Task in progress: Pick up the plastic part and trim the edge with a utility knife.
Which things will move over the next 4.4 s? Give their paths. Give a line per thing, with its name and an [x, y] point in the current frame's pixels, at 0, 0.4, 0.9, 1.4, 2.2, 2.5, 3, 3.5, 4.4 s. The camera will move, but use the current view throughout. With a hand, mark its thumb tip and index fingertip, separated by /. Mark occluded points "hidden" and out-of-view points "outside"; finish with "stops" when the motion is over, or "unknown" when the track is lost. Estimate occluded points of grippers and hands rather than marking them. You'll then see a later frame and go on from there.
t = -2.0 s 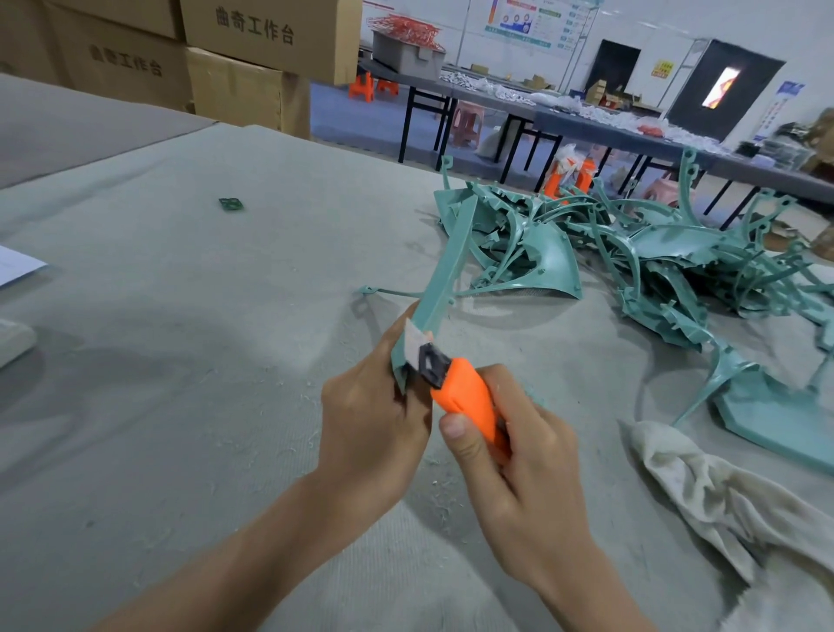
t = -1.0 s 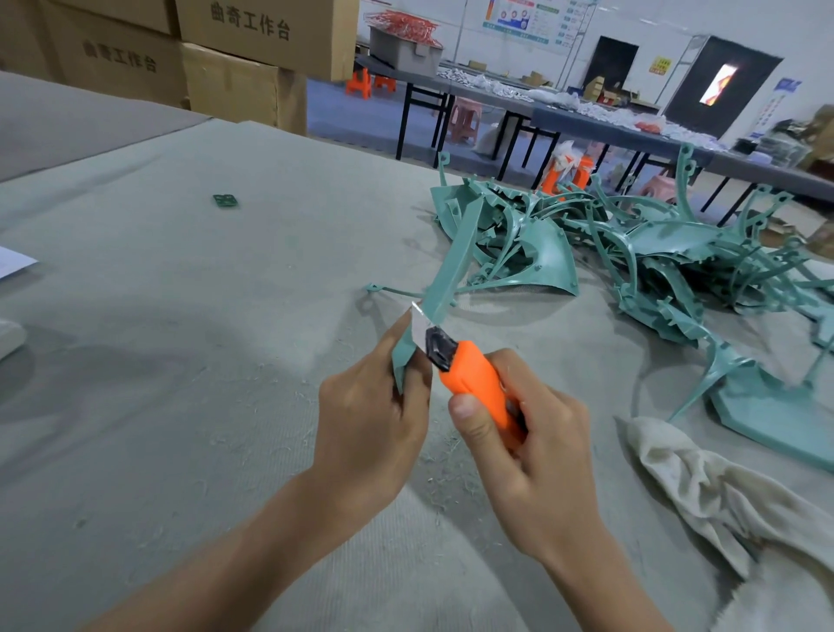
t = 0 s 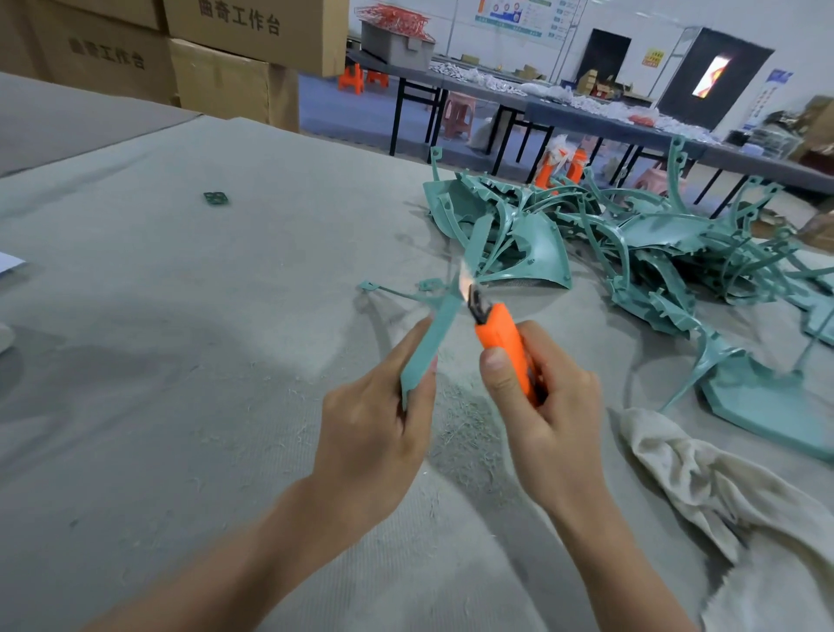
teal plastic panel with curved arm: [440, 323] [444, 327] [463, 335] [465, 336] [471, 322] [471, 326] [495, 341] [522, 346] [437, 341]
orange utility knife: [503, 343] [508, 342] [533, 334] [535, 326] [609, 355] [566, 366] [629, 360] [622, 371] [528, 354]
left hand: [422, 349]/[428, 322] [425, 354]/[434, 314] [439, 360]/[446, 325] [437, 373]/[446, 335] [415, 382]/[446, 326] [432, 383]/[457, 335] [419, 395]/[487, 347] [419, 381]/[481, 352] [415, 329]/[434, 350]
right hand: [487, 345]/[501, 384] [495, 345]/[503, 379] [522, 336]/[523, 374] [521, 324]/[525, 363] [586, 311]/[541, 340] [470, 396]/[498, 395] [554, 343]/[567, 359] [605, 312]/[577, 359] [511, 352]/[509, 362]

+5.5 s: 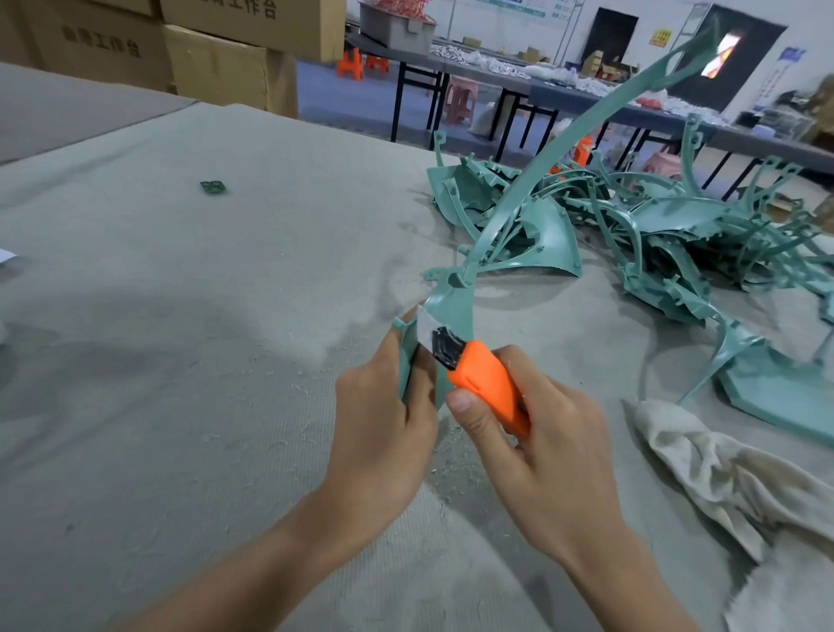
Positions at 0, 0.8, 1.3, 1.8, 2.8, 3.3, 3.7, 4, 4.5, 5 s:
teal plastic panel with curved arm: [444, 323] [449, 327] [451, 345] [470, 345] [486, 356] [498, 367] [454, 350] [469, 363] [471, 299] [444, 299]
orange utility knife: [485, 379] [490, 380] [520, 358] [566, 341] [615, 384] [636, 376] [649, 368] [585, 369] [613, 353] [505, 386]
left hand: [420, 344]/[433, 339] [429, 338]/[441, 355] [436, 345]/[443, 355] [450, 342]/[454, 369] [469, 357]/[481, 310] [485, 375]/[504, 332] [433, 343]/[448, 346] [447, 360]/[446, 319] [459, 342]/[484, 355] [413, 367]/[411, 362]
right hand: [453, 382]/[490, 405] [453, 385]/[503, 421] [487, 360]/[515, 381] [563, 333]/[536, 379] [509, 373]/[526, 315] [542, 350]/[543, 342] [599, 331]/[573, 347] [524, 351]/[532, 334] [554, 325]/[574, 314] [475, 394]/[507, 419]

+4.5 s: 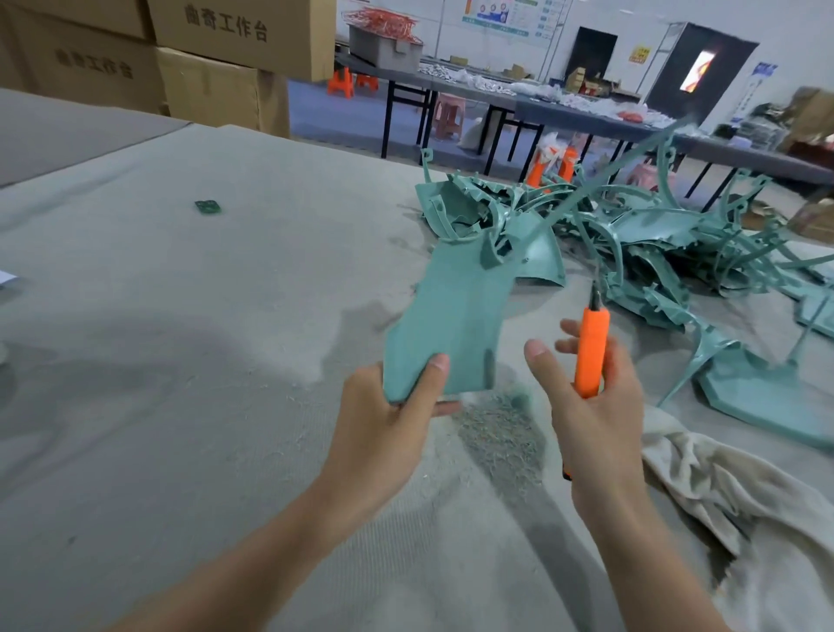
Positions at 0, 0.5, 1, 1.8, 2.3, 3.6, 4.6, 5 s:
teal plastic panel with curved arm: [456, 310] [432, 311] [428, 308] [437, 323] [436, 330] [426, 316] [415, 319] [420, 322]
orange utility knife: [590, 358] [488, 392] [492, 395] [502, 393] [508, 379] [548, 372] [496, 389] [479, 405]
left hand: [445, 351]/[469, 363] [403, 377]/[402, 372] [399, 386]/[405, 330] [419, 372]/[414, 363] [421, 386]/[420, 344] [417, 330]/[423, 297] [385, 359]/[399, 312] [393, 357]/[401, 326]
right hand: [535, 334]/[554, 322] [459, 399]/[492, 423] [461, 399]/[499, 429] [473, 391]/[495, 409] [480, 381]/[498, 397] [491, 371]/[497, 354] [458, 392]/[519, 428] [447, 410]/[502, 441]

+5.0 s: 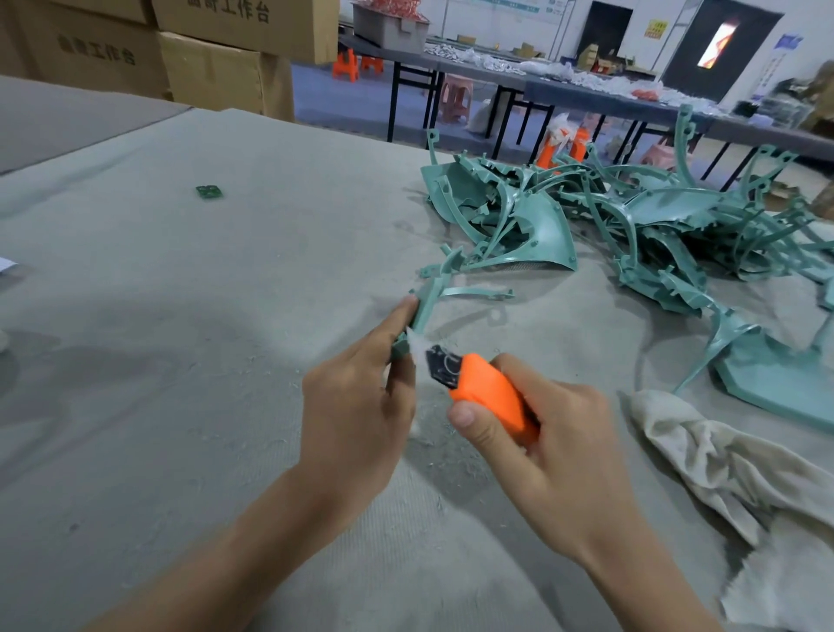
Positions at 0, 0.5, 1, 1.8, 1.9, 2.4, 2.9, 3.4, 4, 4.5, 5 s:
teal plastic panel with curved arm: [425, 306] [432, 306] [443, 315] [438, 305] [438, 305] [428, 303] [440, 318] [427, 315] [458, 329] [442, 316] [428, 287]
orange utility knife: [486, 391] [485, 391] [508, 379] [501, 385] [504, 383] [501, 389] [529, 355] [534, 372] [591, 359] [636, 359] [664, 363]
left hand: [396, 342]/[405, 310] [405, 349]/[415, 299] [418, 362]/[431, 324] [402, 348]/[420, 307] [403, 348]/[418, 308] [397, 342]/[407, 301] [407, 353]/[419, 308] [414, 369]/[435, 318] [437, 353]/[461, 324] [401, 346]/[437, 304] [395, 297]/[374, 350]
right hand: [452, 396]/[511, 428] [447, 399]/[505, 430] [469, 382]/[526, 422] [460, 391]/[514, 429] [462, 386]/[515, 425] [464, 393]/[517, 431] [499, 348]/[546, 405] [441, 420]/[469, 409] [499, 355]/[526, 374] [574, 317]/[564, 348] [608, 330]/[614, 310]

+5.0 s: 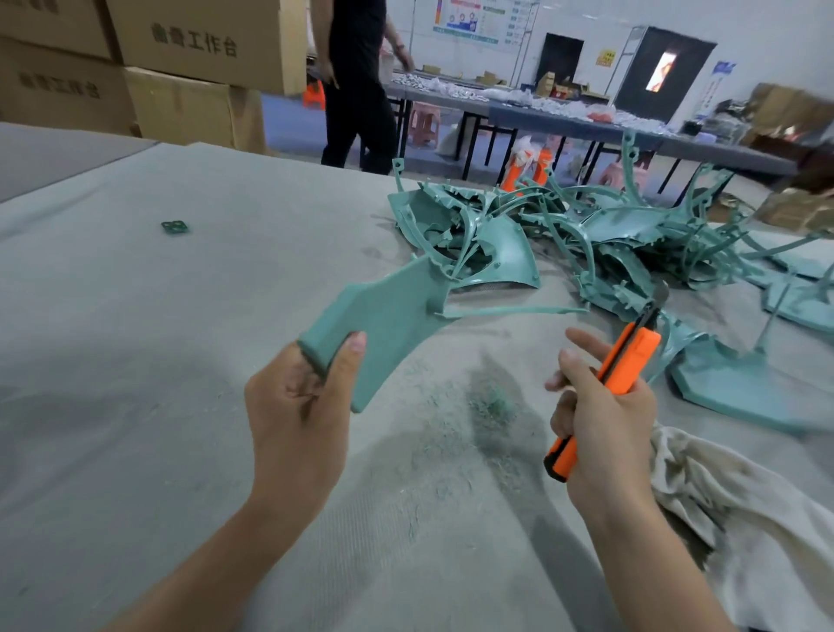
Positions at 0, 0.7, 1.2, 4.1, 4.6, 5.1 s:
teal plastic panel with curved arm: [388, 319] [391, 354] [332, 356] [225, 341] [236, 340] [366, 350]
orange utility knife: [615, 378] [628, 376] [608, 376] [494, 368] [531, 367] [593, 375]
left hand: [355, 332]/[339, 383] [274, 313]/[337, 314] [423, 374]/[431, 402] [355, 336]/[379, 334] [359, 339]/[378, 375] [433, 403]/[429, 402]
right hand: [563, 349]/[568, 330] [573, 335]/[589, 356] [543, 343]/[572, 375] [474, 366]/[489, 354] [473, 361]/[510, 345] [539, 341]/[527, 360]

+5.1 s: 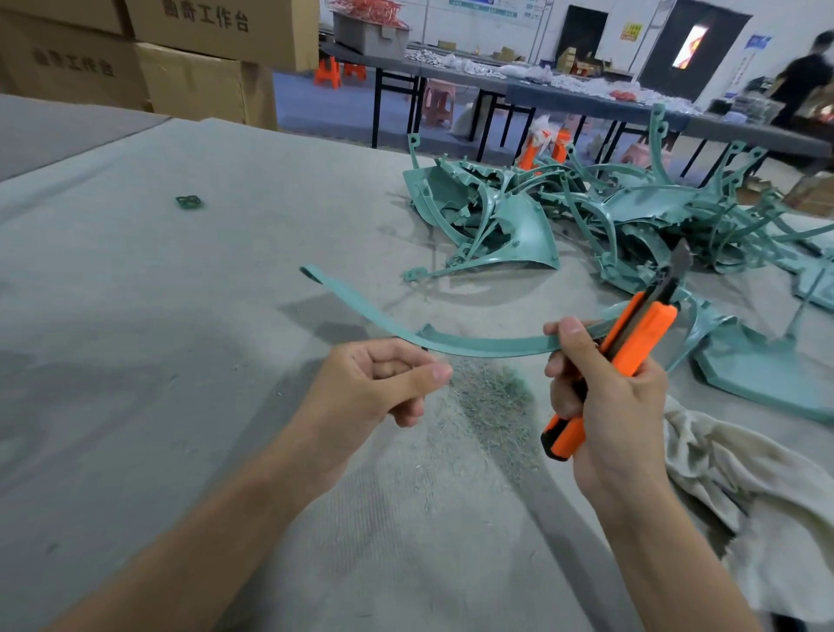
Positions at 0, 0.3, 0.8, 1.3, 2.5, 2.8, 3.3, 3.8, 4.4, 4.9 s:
teal plastic panel with curved arm: [384, 323] [392, 273] [415, 355] [434, 369] [432, 375] [401, 325] [397, 324] [405, 326] [424, 340] [426, 345]
orange utility knife: [623, 352] [644, 356] [676, 356] [649, 357] [622, 359] [542, 339] [473, 369] [488, 360] [524, 347] [540, 338]
left hand: [455, 377]/[449, 377] [440, 350]/[424, 384] [410, 338]/[402, 302] [410, 332]/[423, 325] [422, 337]/[425, 333] [398, 310]/[409, 319] [400, 317]/[397, 303] [408, 320]/[408, 308] [416, 330]/[424, 327] [415, 324]/[423, 323]
right hand: [565, 317]/[552, 336] [590, 312]/[577, 325] [636, 309]/[627, 330] [619, 301]/[601, 312] [622, 298]/[561, 323] [552, 319]/[511, 378] [455, 368]/[492, 412] [486, 352]/[484, 399] [513, 335]/[529, 392] [522, 326]/[549, 388]

